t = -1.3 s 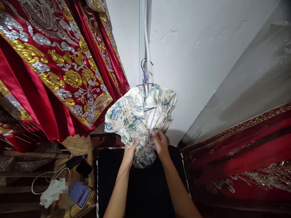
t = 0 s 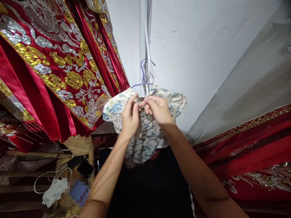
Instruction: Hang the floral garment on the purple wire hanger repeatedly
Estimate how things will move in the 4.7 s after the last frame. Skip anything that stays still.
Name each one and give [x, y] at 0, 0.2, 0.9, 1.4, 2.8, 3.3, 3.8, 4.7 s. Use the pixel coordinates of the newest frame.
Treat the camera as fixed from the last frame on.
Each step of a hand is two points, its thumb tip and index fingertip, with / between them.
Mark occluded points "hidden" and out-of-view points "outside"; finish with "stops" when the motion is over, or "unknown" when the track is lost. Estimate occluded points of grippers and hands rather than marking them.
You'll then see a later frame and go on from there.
white and blue floral garment: [145, 124] [143, 125] [151, 122] [146, 148] [141, 130] [159, 120] [151, 126] [118, 163]
purple wire hanger: [145, 90] [145, 90] [145, 90] [145, 90] [153, 93] [148, 88] [144, 89] [123, 116]
left hand: [139, 106]/[139, 97] [144, 97]/[146, 99] [126, 130]/[127, 131] [143, 130]/[143, 129] [124, 101]/[129, 94] [121, 93]/[120, 96] [122, 93]/[121, 92] [143, 96]/[145, 97]
right hand: [145, 99]/[143, 106] [145, 100]/[143, 107] [159, 133]/[156, 139] unknown

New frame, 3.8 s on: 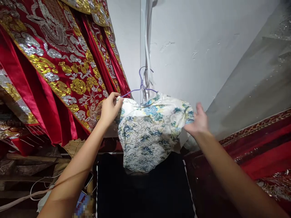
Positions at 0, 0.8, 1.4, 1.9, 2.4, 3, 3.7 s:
white and blue floral garment: [150, 130] [117, 167] [145, 128] [143, 127] [141, 129] [150, 127] [151, 130]
purple wire hanger: [143, 95] [123, 121] [150, 96] [152, 99] stops
left hand: [122, 98]/[122, 97] [142, 102]/[145, 102] [138, 140]/[135, 133] [139, 150]/[135, 141] [138, 151]/[133, 142] [145, 151]/[146, 153] [152, 108]/[154, 105]

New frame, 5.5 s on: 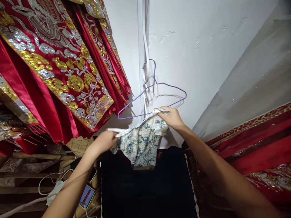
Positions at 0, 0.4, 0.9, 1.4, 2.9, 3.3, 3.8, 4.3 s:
white and blue floral garment: [142, 139] [141, 132] [167, 123] [156, 126] [147, 126] [142, 125] [140, 123] [146, 121]
purple wire hanger: [154, 94] [163, 96] [154, 88] [150, 92] [147, 91] [144, 93] stops
left hand: [120, 137]/[118, 141] [127, 104]/[135, 96] [127, 97]/[125, 95] [129, 95]/[131, 95] [133, 131]/[129, 125] [134, 138]/[131, 133] [142, 147]/[132, 141] [148, 148]/[149, 150]
right hand: [158, 113]/[157, 114] [160, 119]/[157, 118] [195, 95]/[185, 99] [199, 102]/[186, 105] [168, 105]/[171, 87] [157, 134]/[154, 134] [148, 145]/[148, 153] [152, 93]/[150, 100]

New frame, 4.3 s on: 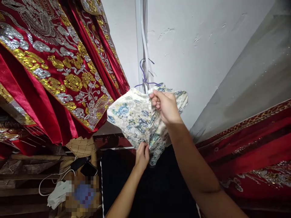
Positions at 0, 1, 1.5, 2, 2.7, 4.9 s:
white and blue floral garment: [145, 120] [142, 122] [142, 118] [156, 133] [143, 136] [148, 133]
purple wire hanger: [145, 87] [145, 87] [145, 87] [145, 87] [145, 87] [127, 94]
left hand: [148, 146]/[150, 149] [144, 100]/[145, 102] [96, 114]/[105, 114] [150, 128]/[155, 132] [129, 138]/[124, 141] [124, 78]/[126, 91]
right hand: [152, 92]/[150, 98] [146, 99]/[147, 109] [151, 128]/[154, 137] unknown

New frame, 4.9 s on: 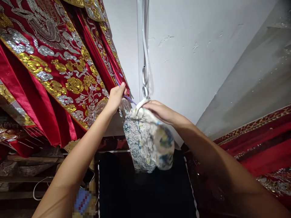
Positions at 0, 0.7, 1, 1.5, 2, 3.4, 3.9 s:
white and blue floral garment: [148, 136] [147, 124] [149, 131] [148, 126] [148, 125] [150, 128] [151, 154]
purple wire hanger: [127, 97] [161, 86] [149, 96] [152, 96] stops
left hand: [125, 81]/[126, 94] [106, 100]/[124, 101] [133, 134]/[131, 128] [138, 146]/[136, 140] [149, 150]/[148, 151] unknown
right hand: [141, 104]/[136, 109] [164, 105]/[174, 79] [159, 115]/[160, 91] [146, 148]/[148, 153] [148, 146]/[146, 152] [153, 140]/[153, 148] [147, 149]/[145, 139]

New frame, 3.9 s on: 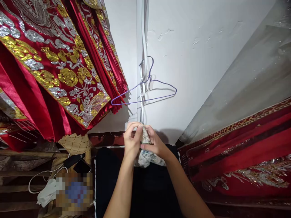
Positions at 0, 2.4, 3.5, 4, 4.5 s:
white and blue floral garment: [146, 148] [149, 123] [109, 157] [143, 125] [136, 125]
purple wire hanger: [147, 90] [147, 90] [121, 108] [143, 91] [141, 90]
left hand: [142, 127]/[144, 129] [113, 102]/[114, 103] [111, 75]/[122, 92] [125, 127]/[126, 123] unknown
right hand: [143, 144]/[141, 134] [198, 99]/[181, 103] [143, 116]/[143, 97] [162, 105]/[158, 85] [147, 130]/[145, 136]

